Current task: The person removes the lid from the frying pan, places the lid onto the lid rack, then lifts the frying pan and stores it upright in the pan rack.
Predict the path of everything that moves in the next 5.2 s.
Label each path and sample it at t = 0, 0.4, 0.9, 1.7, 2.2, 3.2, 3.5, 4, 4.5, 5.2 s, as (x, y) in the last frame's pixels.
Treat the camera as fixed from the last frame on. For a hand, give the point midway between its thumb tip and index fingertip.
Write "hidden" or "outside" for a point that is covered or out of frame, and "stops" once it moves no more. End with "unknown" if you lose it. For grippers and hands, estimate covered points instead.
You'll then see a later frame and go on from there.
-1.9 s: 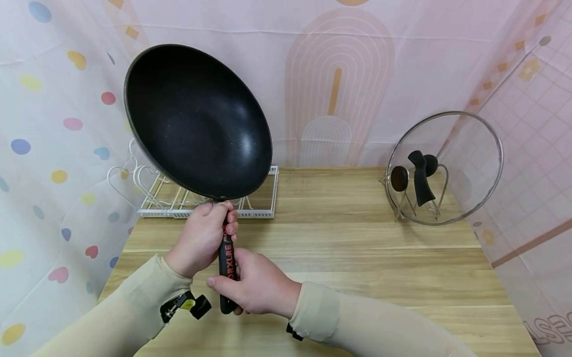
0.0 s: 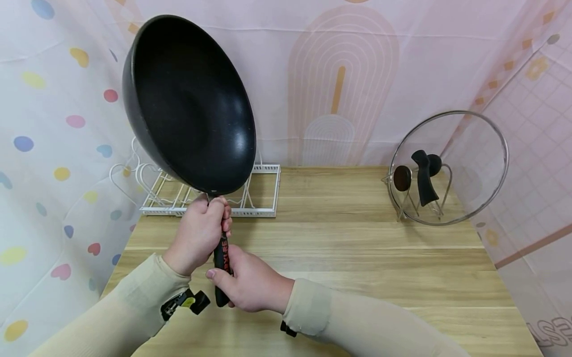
black frying pan: (191, 113) (190, 112) (190, 113) (193, 113) (196, 117) (200, 123) (201, 125) (203, 131) (206, 135) (210, 140)

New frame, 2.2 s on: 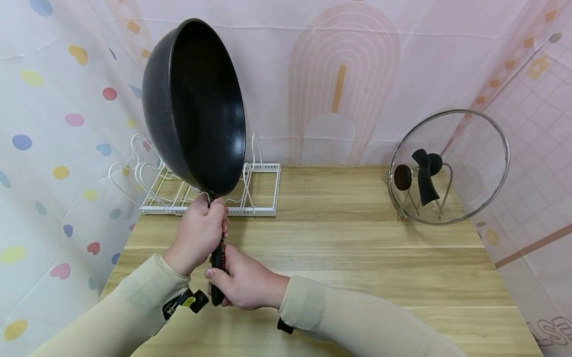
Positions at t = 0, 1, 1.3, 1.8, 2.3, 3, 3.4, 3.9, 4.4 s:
black frying pan: (196, 116) (200, 122) (201, 124) (203, 130) (206, 134) (210, 139) (213, 143) (215, 146) (218, 150)
left hand: (212, 204) (213, 208) (214, 209) (214, 212) (215, 213) (219, 215) (220, 217) (221, 219) (222, 221)
right hand: (200, 271) (200, 273) (199, 274) (202, 273) (203, 275) (207, 277) (208, 277) stops

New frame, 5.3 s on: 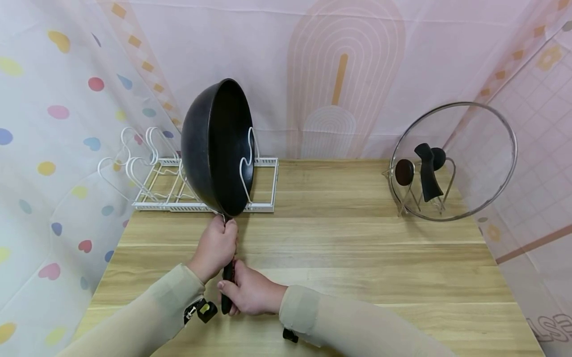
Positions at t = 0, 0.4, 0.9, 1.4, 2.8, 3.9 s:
right hand: (211, 282) (212, 283) (213, 283) (217, 279) (225, 261) (226, 264)

